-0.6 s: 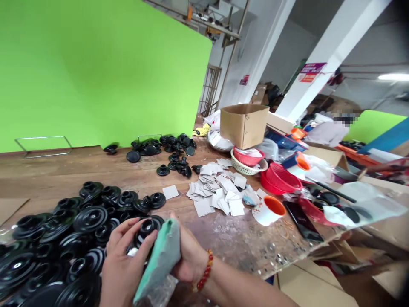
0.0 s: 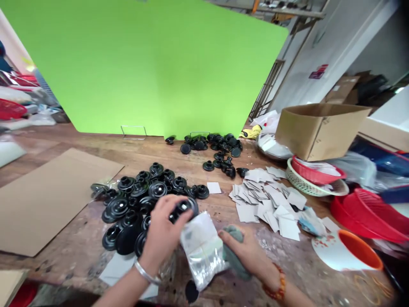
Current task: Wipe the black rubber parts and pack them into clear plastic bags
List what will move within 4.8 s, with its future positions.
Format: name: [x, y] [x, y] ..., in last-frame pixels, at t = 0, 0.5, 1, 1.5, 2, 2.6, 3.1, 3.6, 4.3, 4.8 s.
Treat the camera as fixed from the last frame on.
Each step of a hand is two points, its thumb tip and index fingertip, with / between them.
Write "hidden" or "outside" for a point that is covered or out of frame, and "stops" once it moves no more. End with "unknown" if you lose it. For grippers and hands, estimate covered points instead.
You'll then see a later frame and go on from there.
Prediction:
green wiping cloth: [235, 249] [218, 208] [218, 208] [218, 208] [218, 208] [218, 208] [205, 265] [218, 241] [240, 212] [248, 223]
black rubber part: [183, 210] [126, 181] hidden hidden hidden hidden hidden hidden hidden hidden
black rubber part: [208, 165] [208, 165] [208, 165] [208, 165] [206, 166] [202, 242] [204, 239] [202, 237] [143, 190] [146, 194]
left hand: [187, 210]/[187, 200] [137, 177]/[129, 171] [145, 192]/[144, 185] [139, 193]/[136, 181] [168, 232]/[175, 223] [202, 255]/[204, 229] [212, 251]/[218, 245] [208, 243]/[205, 233] [153, 188]/[149, 183] [160, 193]/[158, 180]
right hand: [220, 228]/[227, 243] [212, 212]/[211, 197] [153, 198]/[148, 187] [172, 202]/[168, 198] [207, 167]/[201, 160] [225, 223]/[223, 227] [213, 237]/[209, 225] [204, 221]/[190, 222] [235, 211]/[242, 215] [232, 171]/[233, 171]

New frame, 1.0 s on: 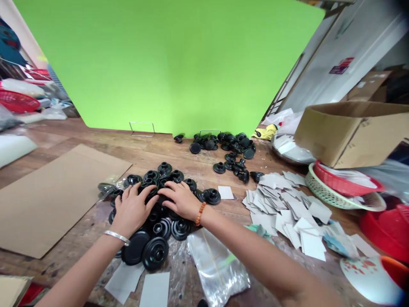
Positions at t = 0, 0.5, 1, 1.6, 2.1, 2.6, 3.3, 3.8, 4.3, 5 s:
green wiping cloth: [259, 233] [259, 233] [259, 233] [259, 233] outside [261, 293] [262, 227] [271, 240] [271, 240] [246, 252]
black rubber part: [219, 167] [219, 167] [217, 168] [216, 258] [219, 256] [220, 257] [153, 195] [156, 200] [156, 200] hidden
black rubber part: hidden hidden hidden hidden hidden hidden [247, 177] [248, 175] [239, 238] [254, 290]
left hand: [154, 195]/[153, 187] [148, 196]/[145, 183] [180, 245]/[187, 235] [219, 278]/[221, 245] [232, 276]/[240, 270] [229, 268]/[225, 255] [164, 194]/[160, 188] [172, 200]/[169, 185] [240, 240]/[240, 222] [257, 293]/[258, 275]
right hand: [162, 203]/[158, 191] [183, 209]/[179, 204] [219, 169]/[213, 161] [246, 241]/[241, 244] [234, 260]/[227, 242] [225, 242]/[209, 242] [254, 224]/[261, 228] [247, 176]/[248, 176] [245, 221]/[239, 232] [244, 236]/[232, 233]

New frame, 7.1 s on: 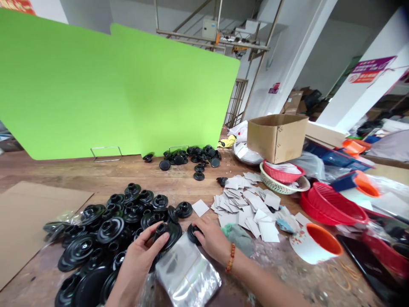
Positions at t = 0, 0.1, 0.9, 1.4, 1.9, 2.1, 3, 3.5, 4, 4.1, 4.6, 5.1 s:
green wiping cloth: [236, 236] [236, 236] [180, 255] [198, 238] [236, 250] [236, 250] [185, 274] [197, 280] [230, 239] [230, 239] [230, 239] [223, 235]
black rubber part: [165, 236] [164, 241] [189, 274] [195, 264] [129, 235] [128, 238] hidden hidden hidden hidden hidden hidden
black rubber part: [194, 233] [200, 221] [208, 200] [208, 200] [208, 200] [205, 200] [186, 231] [162, 271] [130, 216] [132, 216] hidden hidden
black rubber part: [199, 176] [199, 176] [199, 176] [199, 176] [199, 176] [199, 176] [199, 176] [199, 176] [199, 176] [199, 176] [186, 190] [177, 243]
left hand: [169, 232]/[167, 222] [169, 239]/[167, 229] [203, 274]/[208, 261] [194, 261]/[194, 248] [134, 231]/[132, 217] [138, 236]/[136, 221] [206, 285]/[206, 265] [188, 262]/[188, 246] [135, 215]/[134, 205] [138, 215]/[136, 204] [167, 223]/[165, 209] [184, 246]/[179, 233]
right hand: [198, 231]/[192, 226] [205, 219]/[198, 215] [188, 250]/[181, 236] [199, 240]/[194, 246] [216, 208]/[213, 200] [210, 198]/[206, 194] [189, 267]/[183, 255] [192, 251]/[186, 259] [215, 207]/[215, 200] [209, 191]/[207, 184] [187, 190]/[189, 188] [230, 239]/[223, 232]

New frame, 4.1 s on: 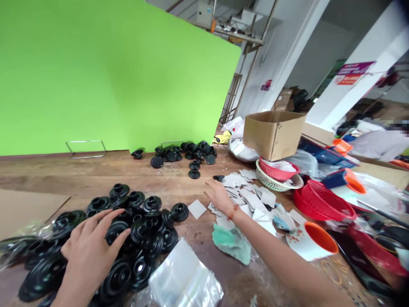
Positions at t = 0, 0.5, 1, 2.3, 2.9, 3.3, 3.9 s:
green wiping cloth: [231, 243] [231, 243] [224, 240] [231, 262] [231, 262] [225, 257] [207, 265]
black rubber part: [194, 173] [181, 191] [174, 253] [102, 210] hidden hidden hidden
black rubber part: [219, 178] [219, 178] [219, 178] [218, 179] [189, 247] [178, 259] [204, 282]
left hand: [126, 225]/[124, 211] [162, 234]/[159, 216] [183, 260]/[176, 243] [116, 209]/[109, 200] [196, 264]/[191, 229] [186, 269]/[182, 250] [213, 302]/[213, 282]
right hand: [206, 191]/[204, 184] [183, 192]/[185, 188] [231, 244]/[224, 237] [221, 191]/[218, 187] [193, 233]/[189, 232] [233, 253]/[223, 247] [201, 248]/[187, 254]

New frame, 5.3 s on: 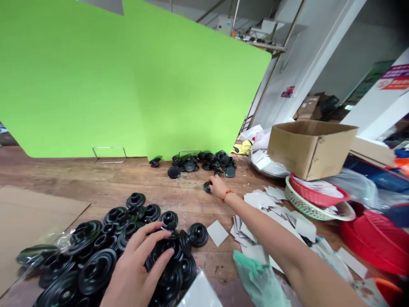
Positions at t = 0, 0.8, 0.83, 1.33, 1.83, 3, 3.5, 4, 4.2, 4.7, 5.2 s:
green wiping cloth: [261, 280] outside outside outside outside [233, 187] [230, 181] [218, 245] outside outside outside
black rubber part: [208, 187] outside outside hidden outside hidden hidden hidden hidden hidden hidden
black rubber part: hidden hidden hidden hidden hidden [230, 173] [227, 173] [199, 240] [190, 287] outside [201, 279]
left hand: [167, 249]/[168, 236] outside outside outside [193, 301]/[192, 279] [83, 244]/[76, 243] unknown
right hand: [208, 185]/[208, 182] outside/[252, 295] outside/[247, 303] outside outside [229, 181]/[232, 170] [226, 173]/[228, 170] [210, 240]/[202, 232] [208, 306]/[196, 294] [194, 293]/[182, 299] outside/[213, 267]

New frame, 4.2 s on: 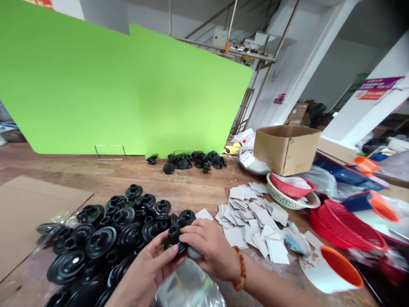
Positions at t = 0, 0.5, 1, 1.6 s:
green wiping cloth: [194, 252] [177, 261] [183, 266] [231, 247]
black rubber part: [176, 239] [197, 285] [184, 234] [135, 223]
left hand: [185, 247]/[178, 230] [206, 294]/[198, 273] [185, 253]/[175, 225] [138, 230]/[137, 211]
right hand: [189, 252]/[180, 243] [179, 242]/[171, 249] [187, 262]/[195, 230] [224, 232]/[230, 236]

